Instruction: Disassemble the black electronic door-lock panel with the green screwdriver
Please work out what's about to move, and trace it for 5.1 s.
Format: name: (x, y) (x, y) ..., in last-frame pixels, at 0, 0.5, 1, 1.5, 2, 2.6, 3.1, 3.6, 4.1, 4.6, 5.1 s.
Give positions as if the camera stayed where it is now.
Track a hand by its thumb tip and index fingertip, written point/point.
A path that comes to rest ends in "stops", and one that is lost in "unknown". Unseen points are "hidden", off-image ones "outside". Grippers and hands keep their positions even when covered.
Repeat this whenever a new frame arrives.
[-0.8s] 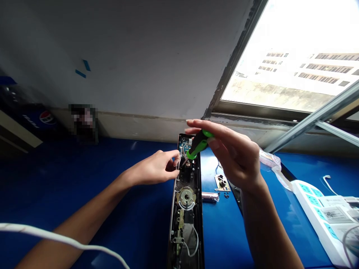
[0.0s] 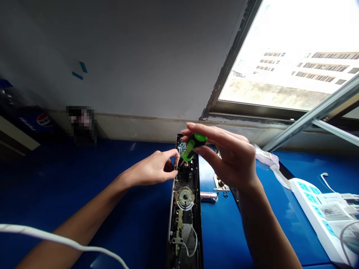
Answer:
green and black screwdriver: (190, 149) (193, 151) (190, 149) (191, 149) (193, 151) (190, 149) (188, 150) (189, 152) (187, 151) (195, 142) (229, 152)
right hand: (196, 150)/(189, 126) (189, 155)/(188, 132) (195, 152)/(188, 127) (197, 153)/(191, 125) (194, 153)/(193, 133) (194, 152)/(189, 125) (193, 155)/(186, 126) (191, 161)/(184, 137) (187, 158)/(182, 134) (194, 147)/(192, 122) (222, 155)/(222, 136)

